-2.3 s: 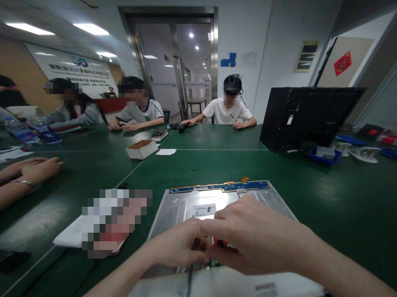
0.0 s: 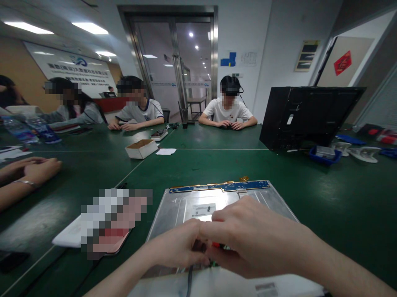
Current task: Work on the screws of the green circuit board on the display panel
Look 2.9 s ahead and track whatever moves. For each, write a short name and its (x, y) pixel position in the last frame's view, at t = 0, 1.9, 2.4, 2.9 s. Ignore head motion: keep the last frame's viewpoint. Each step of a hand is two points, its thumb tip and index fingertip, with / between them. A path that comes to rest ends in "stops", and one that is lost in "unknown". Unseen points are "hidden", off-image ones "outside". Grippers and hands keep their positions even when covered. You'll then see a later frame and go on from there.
left hand: (202, 260)/(213, 262) (202, 262)/(206, 267) (201, 261)/(207, 265) unknown

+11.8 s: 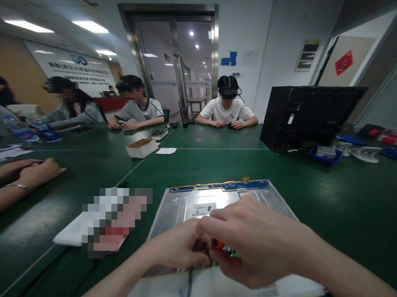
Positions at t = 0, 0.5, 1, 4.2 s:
right hand: (214, 259)/(209, 248) (213, 252)/(212, 248) (208, 257)/(211, 244) (209, 249)/(213, 243)

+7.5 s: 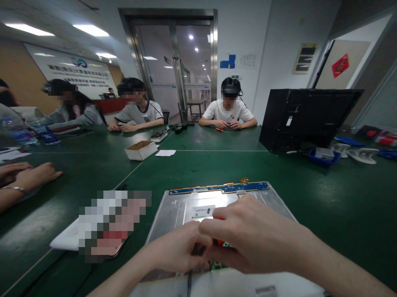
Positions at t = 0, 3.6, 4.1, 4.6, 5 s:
left hand: (205, 268)/(217, 262) (207, 264)/(212, 268) (206, 263)/(209, 266) (206, 262)/(207, 268) (205, 259)/(208, 270)

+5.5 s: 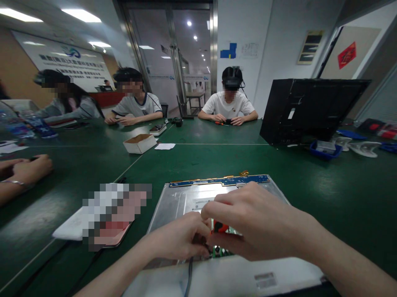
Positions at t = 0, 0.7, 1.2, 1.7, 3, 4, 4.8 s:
orange and black screwdriver: (220, 228) (217, 232) (218, 234) (215, 236) (215, 237) (221, 229) (261, 175)
left hand: (206, 257)/(210, 257) (206, 254)/(208, 257) (203, 253)/(207, 261) (204, 252)/(208, 256) (209, 250)/(209, 256) (206, 253)/(211, 254) (205, 200)/(204, 200)
right hand: (211, 235)/(214, 231) (207, 243)/(212, 233) (207, 245)/(211, 235) (212, 248)/(209, 240) (209, 244)/(209, 238) (211, 238)/(216, 233) (254, 175)/(260, 176)

